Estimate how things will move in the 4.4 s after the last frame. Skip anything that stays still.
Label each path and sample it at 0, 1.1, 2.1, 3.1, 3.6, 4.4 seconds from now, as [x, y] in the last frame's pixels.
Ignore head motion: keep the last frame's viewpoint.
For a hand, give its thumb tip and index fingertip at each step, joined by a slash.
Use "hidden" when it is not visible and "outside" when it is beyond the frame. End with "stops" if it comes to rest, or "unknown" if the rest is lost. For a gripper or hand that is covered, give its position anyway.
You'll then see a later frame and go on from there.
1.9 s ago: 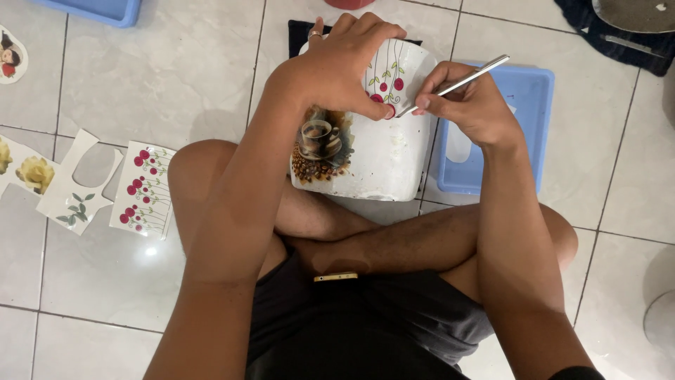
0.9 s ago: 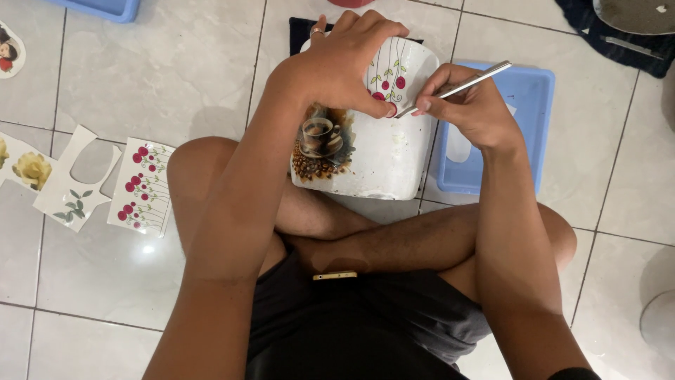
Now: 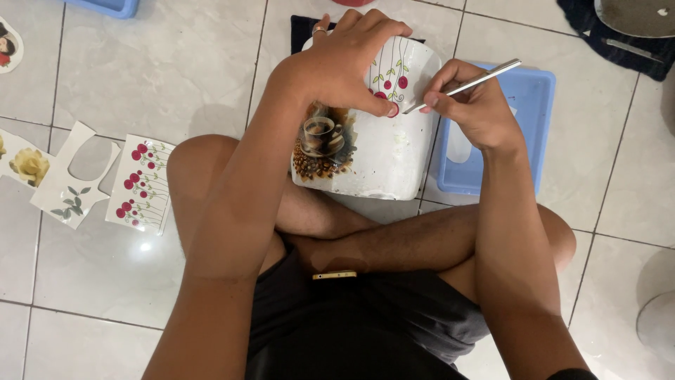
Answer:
metal craft knife: [463, 87] [461, 88] [466, 91] [457, 108] stops
left hand: [394, 120]/[409, 35] [392, 119]/[407, 37] [398, 98]/[408, 37] [393, 95]/[406, 37] stops
right hand: [424, 96]/[433, 96] [422, 96]/[432, 99] [431, 83]/[438, 90] [426, 94]/[431, 104] stops

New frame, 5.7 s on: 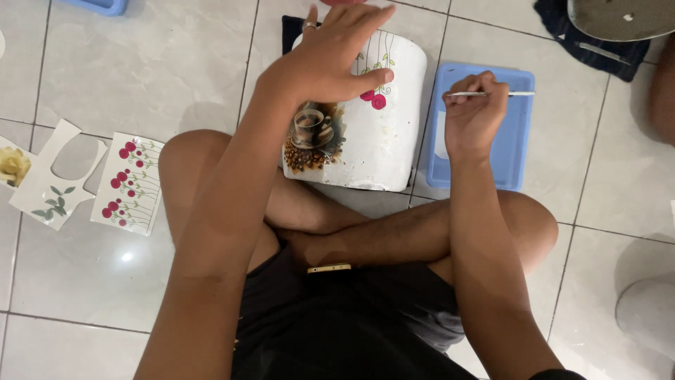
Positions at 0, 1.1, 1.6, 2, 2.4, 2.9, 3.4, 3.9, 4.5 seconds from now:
metal craft knife: [485, 94] [485, 115] [490, 90] [494, 66] [486, 83] [473, 114] [483, 135] [494, 138] [493, 146]
gold-edged smartphone: [329, 271] [329, 271] [329, 271] hidden hidden hidden hidden [315, 302] [312, 313]
left hand: [388, 76]/[391, 8] [370, 241]/[374, 241] outside outside outside [350, 261]/[334, 257] [350, 273]/[335, 269] [341, 271]/[339, 288] [341, 285]/[338, 297]
right hand: [483, 83]/[478, 100] [476, 102]/[462, 109] [481, 74]/[465, 82] [485, 54]/[472, 61] [478, 73]/[462, 76] [466, 109]/[446, 109] [475, 129]/[455, 129] [486, 127]/[471, 129] [485, 137]/[471, 136]

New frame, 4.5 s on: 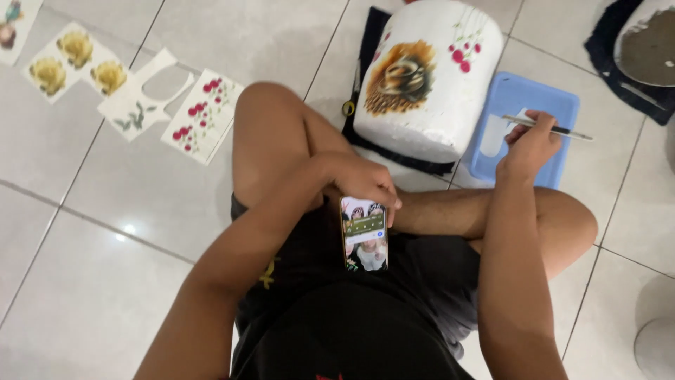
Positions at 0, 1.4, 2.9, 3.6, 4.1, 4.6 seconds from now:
metal craft knife: [547, 128] [522, 73] [484, 65] [483, 71] [490, 68] [501, 64]
gold-edged smartphone: [365, 234] [396, 182] stops
left hand: [401, 208]/[390, 226] outside/[501, 3] [459, 27]/[468, 10] stops
right hand: [542, 118]/[528, 117] [519, 62]/[513, 47] [473, 52]/[474, 44] [470, 58]/[468, 52] [473, 63]/[471, 52] [482, 62]/[478, 49]

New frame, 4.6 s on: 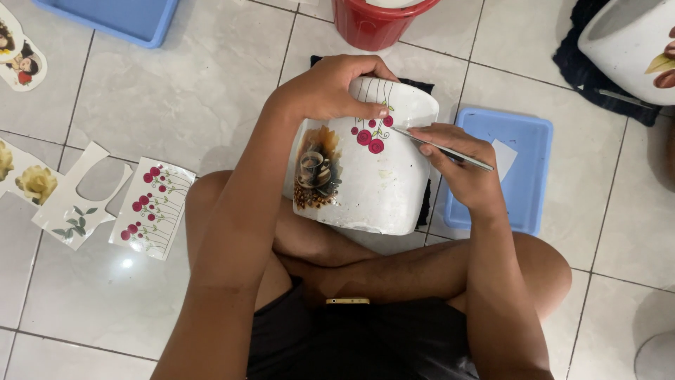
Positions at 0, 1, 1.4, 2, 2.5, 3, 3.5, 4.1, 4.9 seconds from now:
metal craft knife: [443, 149] [423, 163] [418, 164] [399, 177] [399, 180] [414, 177] [444, 143] [448, 130] [448, 132]
right hand: [422, 147]/[415, 134] [409, 150]/[405, 139] [407, 150]/[403, 138] [391, 162]/[391, 145] [392, 165]/[387, 150] [401, 167]/[397, 150] [424, 141]/[423, 127] [423, 120]/[425, 131] [426, 122]/[429, 134]

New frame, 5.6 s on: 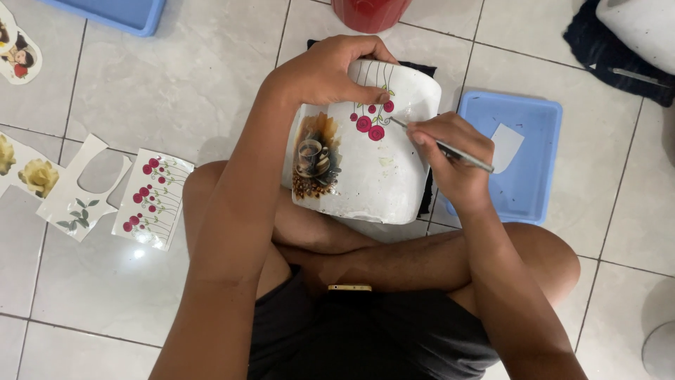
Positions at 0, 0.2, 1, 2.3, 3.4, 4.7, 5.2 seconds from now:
metal craft knife: [442, 145] [441, 147] [412, 169] [420, 167] [435, 164] [498, 161] [494, 158]
left hand: [389, 102]/[395, 73] [386, 101]/[394, 72] [386, 101]/[394, 73] [386, 103]/[394, 72] [391, 92]/[395, 73] [392, 149]/[384, 120] [382, 154]/[371, 123]
right hand: [415, 134]/[412, 131] [416, 139]/[412, 130] [401, 149]/[404, 145] [408, 149]/[411, 143] [425, 141]/[425, 135] [492, 148]/[486, 140] [490, 147]/[483, 140]

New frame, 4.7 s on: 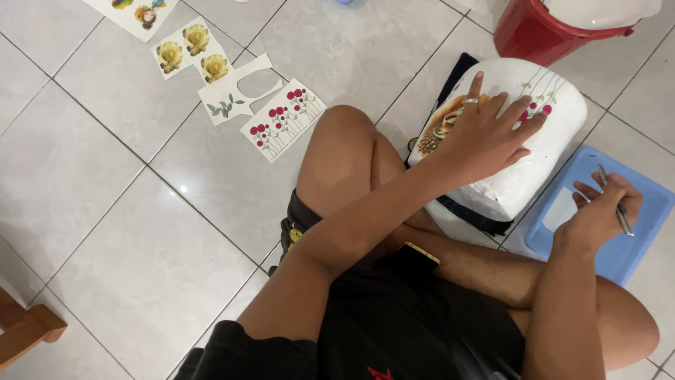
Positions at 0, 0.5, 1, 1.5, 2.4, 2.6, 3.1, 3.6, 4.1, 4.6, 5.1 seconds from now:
metal craft knife: [616, 201] [611, 199] [603, 192] [591, 172] [572, 166] [574, 166] [584, 175] [621, 181] [619, 190] [629, 192] [637, 182]
left hand: [525, 149]/[541, 115] [519, 147]/[530, 113] [521, 148]/[538, 112] [528, 154]/[548, 120] [530, 154]/[549, 122] [531, 154]/[549, 122] [531, 154]/[548, 123] [543, 173]/[567, 148] [519, 215]/[525, 209] [565, 183]/[582, 183] outside
right hand: [616, 187]/[612, 179] [612, 187]/[607, 180] [605, 177]/[601, 168] [589, 148]/[592, 146] [563, 143]/[566, 139] [566, 145]/[570, 141] [576, 150]/[577, 148] [620, 158]/[607, 157] [618, 170]/[604, 168] [625, 174]/[616, 169] [639, 160]/[624, 159]

